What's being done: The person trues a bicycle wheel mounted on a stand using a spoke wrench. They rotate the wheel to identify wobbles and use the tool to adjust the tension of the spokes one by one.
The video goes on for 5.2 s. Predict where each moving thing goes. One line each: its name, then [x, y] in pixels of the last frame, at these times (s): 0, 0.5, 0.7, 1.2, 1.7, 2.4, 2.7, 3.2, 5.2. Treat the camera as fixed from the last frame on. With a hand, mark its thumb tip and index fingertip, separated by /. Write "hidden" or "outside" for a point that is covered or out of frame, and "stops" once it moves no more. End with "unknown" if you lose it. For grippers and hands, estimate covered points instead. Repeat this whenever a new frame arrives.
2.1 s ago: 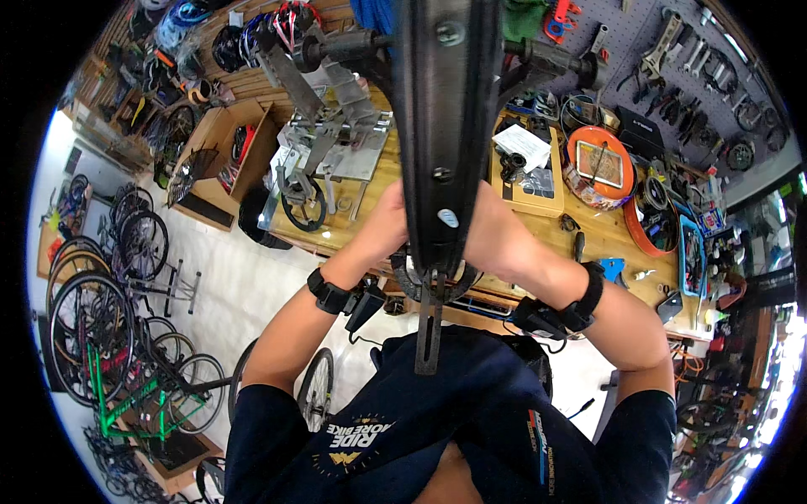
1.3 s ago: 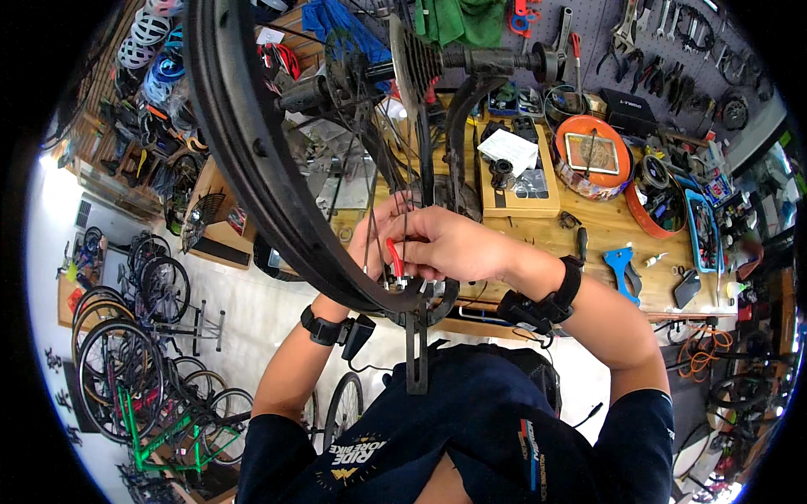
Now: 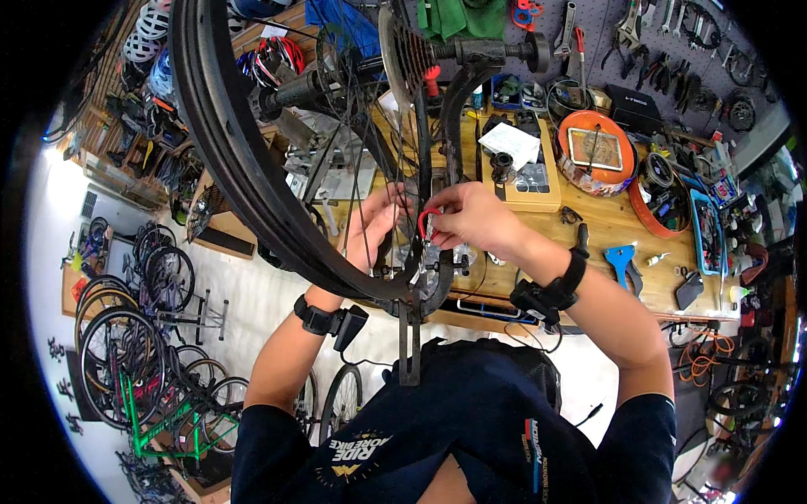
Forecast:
black bicycle wheel: [325, 129] [327, 136] [323, 137] [317, 139] [311, 142] [316, 147] [308, 147] [316, 142] [314, 142]
red spoke wrench: [427, 226] [420, 214] [417, 215] [411, 216] [408, 219] [413, 217] [413, 214] [411, 214] [401, 240]
right hand: [431, 219]/[425, 213] [422, 212]/[417, 210] [413, 216]/[410, 214] [410, 221]/[403, 216] [403, 227]/[403, 230] [412, 234]/[423, 231] [406, 238]/[423, 232] [403, 230]/[408, 218] [398, 250]/[399, 255]

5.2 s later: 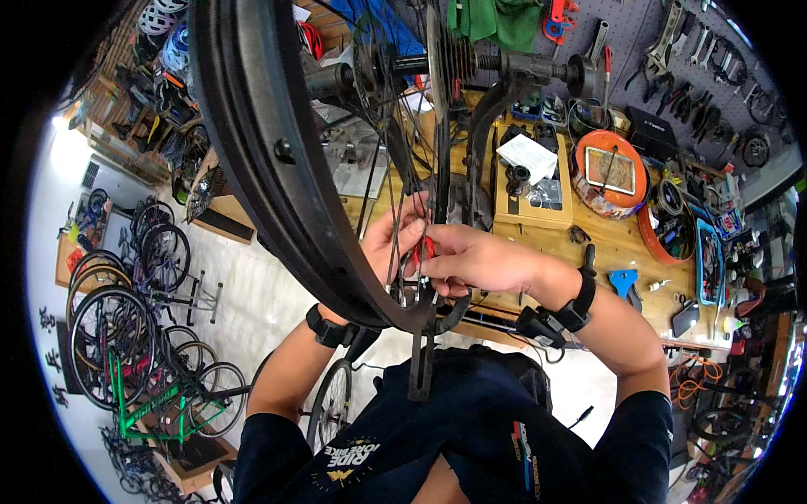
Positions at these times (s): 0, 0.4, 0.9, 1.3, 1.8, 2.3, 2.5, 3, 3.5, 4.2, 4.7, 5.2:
black bicycle wheel: [338, 139] [351, 129] [359, 128] [362, 128] [360, 128] [366, 120] [360, 123] [360, 119] [356, 127] stops
red spoke wrench: [422, 255] [421, 262] [421, 249] [418, 243] [422, 252] [427, 252] [422, 251] [426, 237] [458, 202] [438, 253] [423, 247] [421, 261]
left hand: [416, 221]/[426, 197] [415, 216]/[428, 198] [414, 214]/[429, 198] [415, 207]/[419, 184] [427, 206]/[426, 178] [422, 200]/[427, 184] [421, 194]/[428, 187] [424, 194]/[429, 183] [426, 194]/[425, 176] [408, 189]/[425, 189] [406, 187]/[420, 181] [402, 182]/[420, 178]
right hand: [419, 265]/[418, 269] [428, 251]/[418, 265] [403, 261]/[419, 266] [406, 260]/[408, 238] [401, 266]/[422, 262] [412, 266]/[423, 271] [402, 271]/[434, 259] [419, 242]/[434, 237] [454, 209]/[455, 209] [444, 259]/[432, 246] [421, 261]/[403, 249] [436, 263]/[393, 260]

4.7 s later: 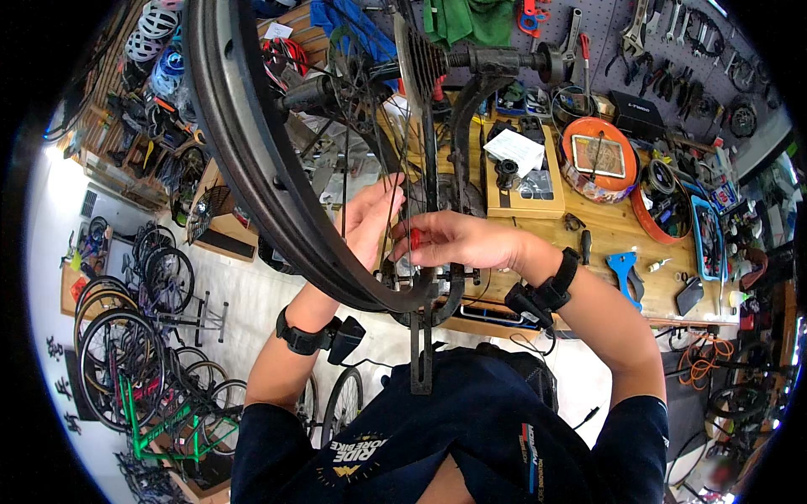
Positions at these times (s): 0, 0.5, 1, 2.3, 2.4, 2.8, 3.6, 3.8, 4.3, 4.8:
black bicycle wheel: [333, 132] [336, 132] [335, 135] [330, 132] [329, 132] [330, 133] [329, 139] [326, 139] [352, 136] [351, 143]
red spoke wrench: [414, 242] [411, 255] [425, 243] [439, 256] [442, 240] [426, 248] [413, 257] [413, 257] [422, 239] [417, 256]
left hand: [391, 184]/[406, 180] [386, 180]/[405, 177] [401, 196]/[411, 179] [399, 196]/[409, 187] [399, 196]/[409, 187] [395, 196]/[408, 186] [388, 194]/[405, 187] [391, 197]/[405, 188] [403, 204]/[414, 193] [390, 195]/[410, 192]
right hand: [413, 255]/[395, 246] [425, 254]/[385, 256] [407, 258]/[423, 240] [432, 267]/[430, 236] [433, 256]/[433, 224] [426, 260]/[407, 233] [436, 252]/[390, 252] [423, 258]/[396, 255] [401, 252]/[408, 227] [427, 258]/[395, 261]

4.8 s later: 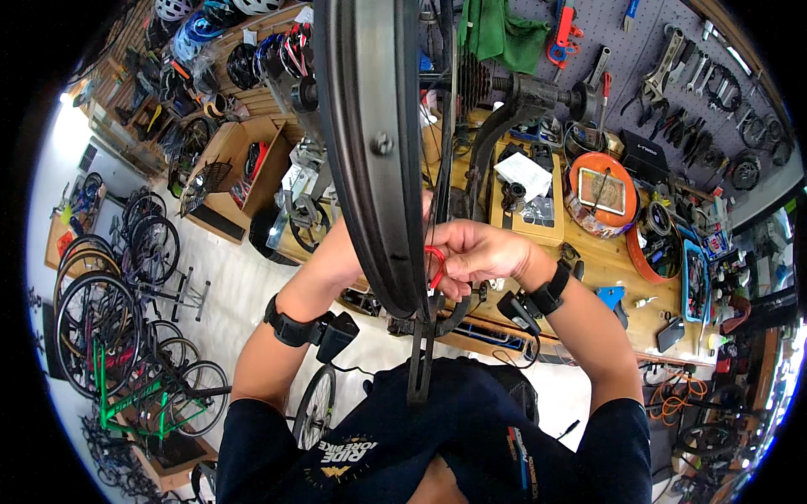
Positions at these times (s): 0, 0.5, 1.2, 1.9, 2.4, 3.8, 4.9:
black bicycle wheel: [382, 145] [376, 147] [367, 138] [363, 134] [361, 133] [356, 129] [366, 146]
red spoke wrench: [434, 267] [433, 255] [441, 247] [438, 257] [436, 257] [454, 256] [434, 254]
left hand: [415, 203]/[430, 203] [424, 209]/[432, 204] [421, 209]/[424, 199] [430, 217]/[436, 196] [431, 217]/[434, 195] [426, 214]/[429, 193] [427, 225]/[429, 197]
right hand: [445, 271]/[410, 269] [408, 262]/[415, 248] [429, 252]/[444, 249] [428, 269]/[432, 254] [422, 265]/[430, 261] [443, 262]/[443, 256] [424, 261]/[431, 262]

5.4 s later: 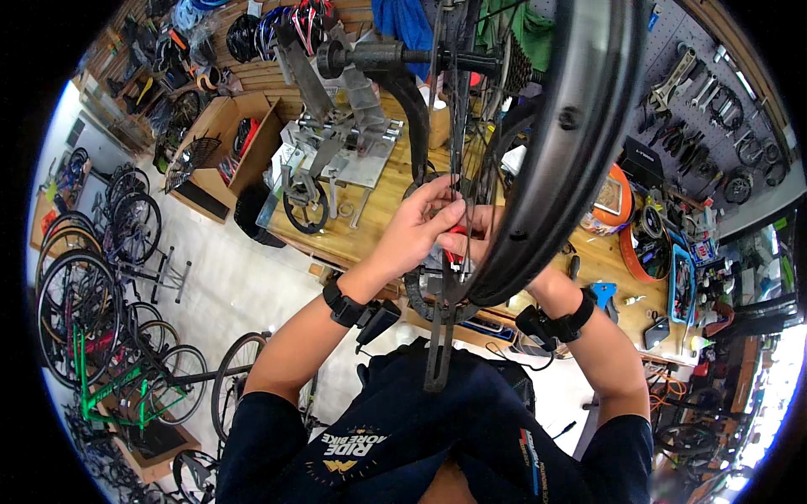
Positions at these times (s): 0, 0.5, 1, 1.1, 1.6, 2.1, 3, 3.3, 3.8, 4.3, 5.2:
black bicycle wheel: [536, 132] [554, 111] [537, 101] [533, 101] [539, 100] [534, 101] [545, 107] [552, 109] [545, 112] [535, 102] [535, 95]
red spoke wrench: [455, 244] [456, 244] [468, 242] [466, 241] [476, 245] [470, 253] [504, 207] [487, 250] [474, 249] [485, 260] [467, 257]
left hand: [456, 208]/[458, 185] [458, 203]/[463, 184] [470, 210]/[467, 186] [469, 209]/[467, 187] [476, 209]/[469, 203] [477, 194]/[464, 214] [480, 211]/[465, 209] [476, 210]/[467, 182] [480, 207]/[468, 172] [484, 224]/[471, 169] [486, 228]/[473, 178]
right hand: [443, 241]/[443, 235] [458, 244]/[447, 240] [442, 245]/[445, 219] [448, 254]/[447, 229] [449, 253]/[473, 247] [469, 249]/[460, 246] [493, 219]/[494, 211] [485, 245]/[480, 232] [482, 242]/[469, 234] [495, 242]/[469, 236] [473, 250]/[462, 248]

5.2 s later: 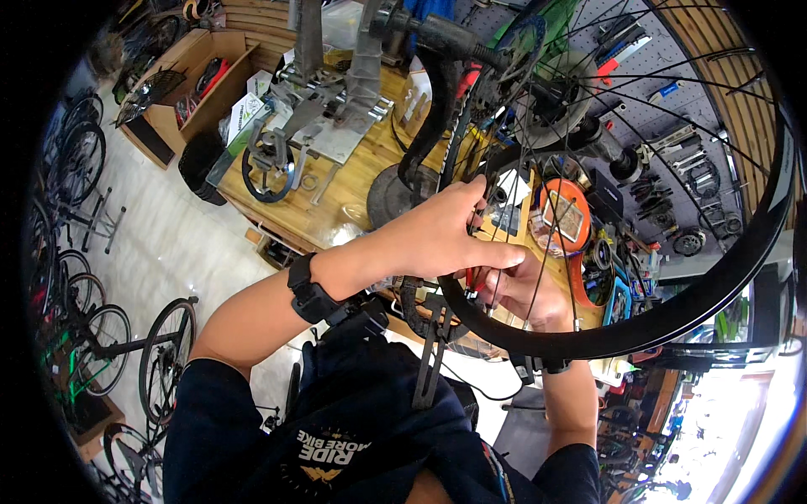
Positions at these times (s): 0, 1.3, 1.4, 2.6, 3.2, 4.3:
left hand: [514, 259]/[493, 198] [506, 255]/[481, 205] [507, 254]/[482, 207] [494, 258]/[479, 200] [519, 260]/[488, 239] [526, 258]/[491, 250]
right hand: [492, 277]/[466, 265] [462, 266]/[461, 264] [464, 268]/[461, 264] [456, 254]/[459, 244] [489, 281]/[467, 266] [502, 280]/[467, 262]

